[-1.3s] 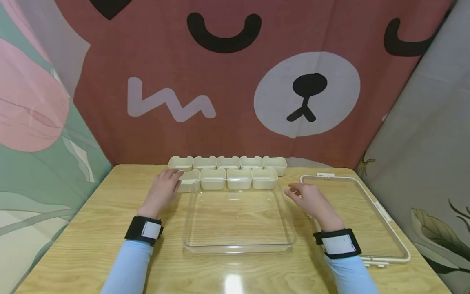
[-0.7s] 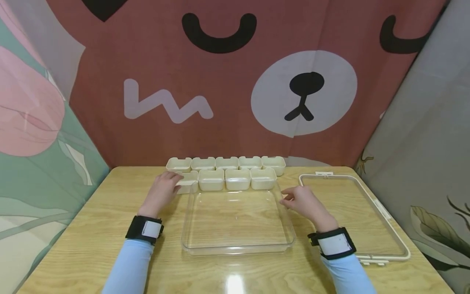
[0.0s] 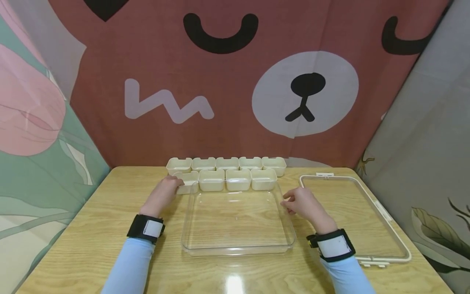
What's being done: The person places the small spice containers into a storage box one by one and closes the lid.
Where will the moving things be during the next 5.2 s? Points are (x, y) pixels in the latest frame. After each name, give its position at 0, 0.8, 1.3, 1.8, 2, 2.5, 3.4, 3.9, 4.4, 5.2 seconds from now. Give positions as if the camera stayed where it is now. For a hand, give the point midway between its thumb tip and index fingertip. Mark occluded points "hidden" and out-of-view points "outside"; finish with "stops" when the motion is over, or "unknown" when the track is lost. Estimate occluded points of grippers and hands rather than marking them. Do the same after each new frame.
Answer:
small cream spice container: (187, 181) (184, 182) (182, 175) (184, 173) (186, 173) (193, 176) (209, 182) (212, 189) (214, 190) (211, 196)
left hand: (182, 187) (177, 186) (177, 181) (179, 179) (180, 179) (186, 180) (201, 186) (202, 193) (205, 193) (200, 196)

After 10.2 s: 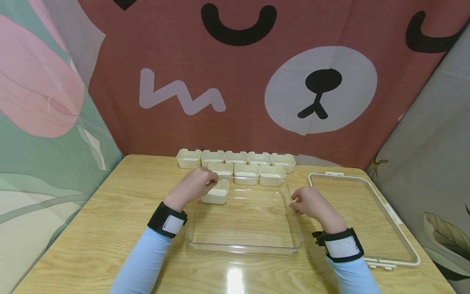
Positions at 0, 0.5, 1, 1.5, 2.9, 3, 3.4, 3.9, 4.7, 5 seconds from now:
small cream spice container: (221, 172) (221, 172) (221, 172) (221, 172) (217, 171) (218, 171) (216, 170) (214, 167) (216, 163) (218, 163)
left hand: (217, 184) (213, 172) (208, 169) (210, 172) (209, 176) (209, 176) (206, 174) (206, 169) (207, 165) (209, 166)

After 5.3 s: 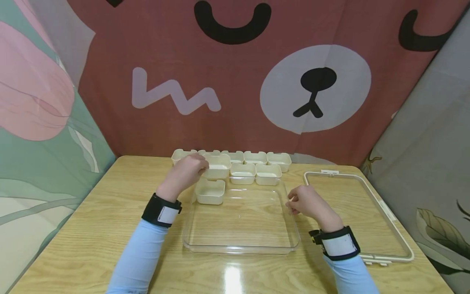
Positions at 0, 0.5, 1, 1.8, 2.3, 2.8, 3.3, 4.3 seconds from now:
small cream spice container: (217, 167) (222, 170) (229, 172) (237, 177) (240, 181) (243, 185) (242, 189) (239, 194)
left hand: (207, 170) (213, 173) (219, 175) (223, 181) (226, 184) (227, 187) (228, 190) (227, 192)

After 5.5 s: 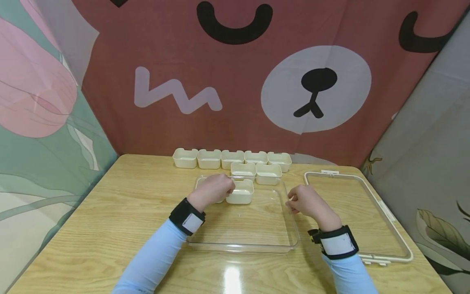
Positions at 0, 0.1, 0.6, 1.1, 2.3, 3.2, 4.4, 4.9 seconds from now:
left hand: (227, 192) (227, 192) (228, 193) (230, 194) (233, 193) (236, 179) (232, 168) (233, 167)

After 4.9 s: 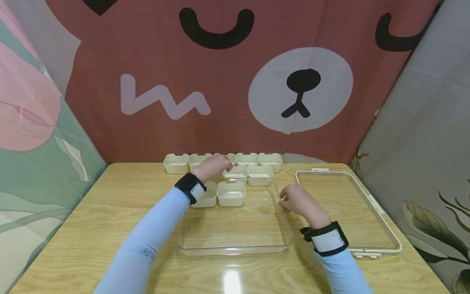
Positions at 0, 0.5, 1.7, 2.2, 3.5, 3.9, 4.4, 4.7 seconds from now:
small cream spice container: (236, 174) (236, 174) (236, 174) (236, 173) (235, 168) (236, 167) (240, 167) (243, 167)

